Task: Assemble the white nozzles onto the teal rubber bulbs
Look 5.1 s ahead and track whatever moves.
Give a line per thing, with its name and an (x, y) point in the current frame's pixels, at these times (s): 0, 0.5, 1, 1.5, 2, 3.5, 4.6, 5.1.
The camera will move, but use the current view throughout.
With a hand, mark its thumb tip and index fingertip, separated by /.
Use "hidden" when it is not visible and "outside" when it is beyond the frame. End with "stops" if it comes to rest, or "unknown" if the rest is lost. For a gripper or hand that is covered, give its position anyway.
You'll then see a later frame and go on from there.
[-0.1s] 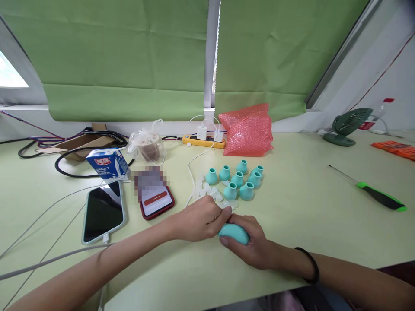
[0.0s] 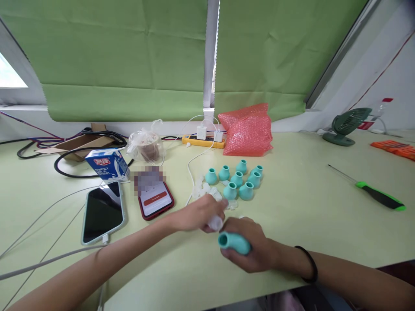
teal rubber bulb: (235, 243) (228, 230) (234, 218) (238, 162) (218, 164) stops
left hand: (229, 198)/(210, 224) (209, 188)/(211, 180) (210, 194)/(213, 192) (210, 196)/(215, 192) (204, 227)/(217, 208) (217, 219)/(215, 218) (213, 215)/(216, 213) (214, 217)/(222, 211)
right hand: (223, 249)/(222, 242) (219, 237)/(218, 224) (229, 221)/(229, 212) (235, 160)/(235, 155) (216, 162)/(217, 160) (227, 218)/(219, 218) (223, 221)/(221, 213) (223, 222)/(221, 212)

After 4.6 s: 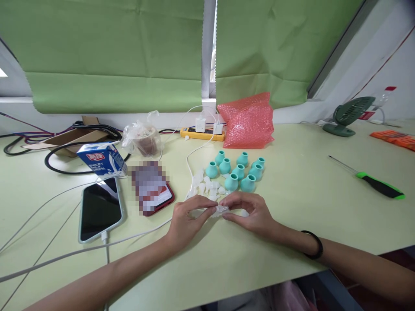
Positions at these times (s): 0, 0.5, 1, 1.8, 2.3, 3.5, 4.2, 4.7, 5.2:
clear plastic nozzle tube: (219, 211) (220, 210) (221, 212) (222, 213) (222, 213) (219, 215) (241, 186) (255, 171) (255, 172)
left hand: (215, 210)/(218, 208) (217, 211)/(224, 205) (218, 213)/(224, 208) (216, 210)/(221, 210) (213, 220)/(225, 209) (220, 222)/(225, 210) (219, 222)/(225, 200) (215, 223)/(227, 212) (215, 224)/(228, 214)
right hand: (225, 216)/(224, 207) (226, 216)/(223, 206) (225, 219)/(222, 207) (226, 221)/(222, 210) (226, 221)/(224, 210) (224, 223)/(225, 208) (246, 189)/(245, 183) (254, 170)/(255, 169) (258, 175)/(254, 173)

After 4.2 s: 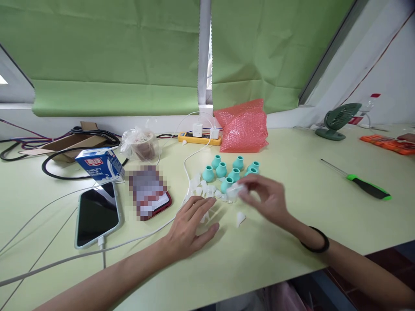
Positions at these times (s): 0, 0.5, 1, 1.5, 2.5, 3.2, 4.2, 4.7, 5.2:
teal rubber bulb: (243, 187) (243, 187) (243, 187) (243, 187) (243, 187) (243, 187) (205, 231) (198, 231) (201, 236)
clear plastic nozzle tube: (235, 190) (249, 175) (249, 176) (250, 178) (247, 175) (244, 177) (229, 211) (215, 221) (215, 226)
left hand: (214, 225)/(219, 203) (210, 226)/(222, 215) (210, 227)/(223, 217) (210, 227)/(223, 218) (212, 227)/(224, 220) (218, 233)/(224, 216) (218, 235)/(212, 224) (213, 235)/(212, 225) (211, 236)/(213, 229)
right hand: (239, 192)/(238, 187) (247, 174)/(248, 173) (251, 179)/(248, 177) (255, 179)/(262, 185) (249, 177)/(262, 180) (244, 178)/(245, 179) (235, 218)/(230, 208) (221, 228)/(213, 219) (220, 230)/(215, 231)

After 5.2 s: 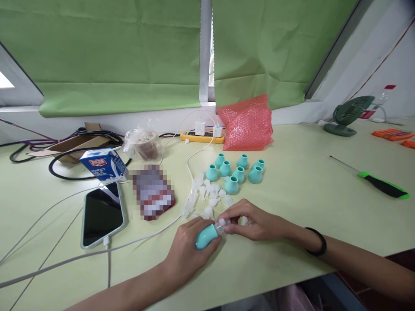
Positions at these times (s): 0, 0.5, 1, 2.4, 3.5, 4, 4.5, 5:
teal rubber bulb: (206, 237) (209, 242) (207, 234) (199, 234) (207, 232) (274, 154) (272, 163) (272, 163)
clear plastic nozzle tube: (221, 226) (221, 230) (220, 226) (218, 222) (224, 220) (279, 143) (278, 154) (278, 154)
white cone nozzle tip: (244, 220) hidden hidden (230, 215) (236, 212) (282, 137) (281, 142) (281, 148)
left hand: (217, 237)/(218, 230) (220, 240)/(221, 228) (221, 236)/(219, 226) (216, 233)/(214, 226) (214, 238)/(216, 214) (212, 237)/(220, 232) (204, 221)/(209, 215) (207, 223)/(211, 216)
right hand: (226, 232)/(220, 232) (223, 229)/(222, 234) (219, 225)/(223, 228) (231, 219)/(233, 215) (232, 209)/(240, 214) (276, 134)/(283, 141) (273, 145)/(275, 140) (230, 209)/(223, 200)

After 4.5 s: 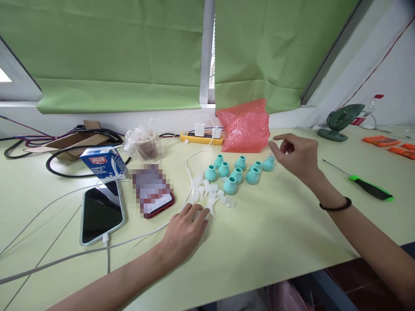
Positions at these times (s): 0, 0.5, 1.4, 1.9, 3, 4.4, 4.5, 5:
clear plastic nozzle tube: hidden hidden (217, 233) (211, 221) (207, 221) (212, 225) (212, 227) (208, 216)
left hand: (203, 220)/(208, 213) (206, 221)/(210, 215) (214, 239)/(217, 241) (207, 227)/(211, 221) (208, 226)/(209, 221) (209, 229)/(215, 226) (209, 231)/(214, 230) (205, 222)/(214, 206)
right hand: (270, 147)/(271, 143) (228, 208)/(221, 200) (219, 205)/(212, 195) (205, 198)/(203, 199) (217, 223)/(212, 223) (227, 201)/(225, 197) (232, 190)/(232, 183) (231, 189)/(237, 189)

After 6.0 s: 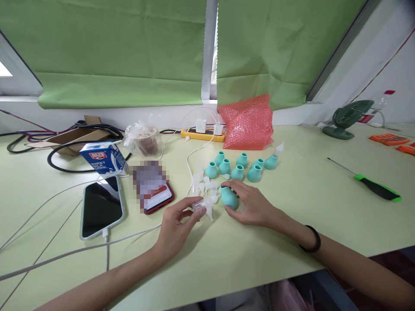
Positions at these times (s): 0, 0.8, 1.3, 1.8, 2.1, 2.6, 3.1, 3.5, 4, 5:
teal rubber bulb: (229, 198) (229, 221) (231, 230) (235, 223) (241, 208) (236, 211) (233, 217) (233, 221) (234, 224) (244, 184)
clear plastic nozzle tube: (202, 206) (211, 221) (216, 232) (220, 225) (227, 207) (221, 207) (219, 212) (218, 216) (219, 222) (246, 174)
white cone nozzle tip: hidden hidden hidden hidden hidden (204, 202) (208, 210) (206, 213) (207, 220) (248, 167)
left hand: (203, 209)/(204, 201) (215, 223)/(216, 219) (217, 240)/(223, 230) (209, 231)/(221, 210) (204, 218)/(214, 214) (205, 206)/(208, 201) (210, 211)/(210, 206) (213, 220)/(214, 211) (214, 226)/(215, 220) (197, 211)/(199, 201)
right hand: (228, 206)/(221, 187) (226, 221)/(220, 220) (231, 238)/(233, 237) (229, 231)/(229, 231) (227, 215)/(229, 211) (221, 215)/(221, 213) (219, 219)/(222, 218) (220, 224)/(214, 211) (218, 229)/(209, 220) (243, 175)/(245, 172)

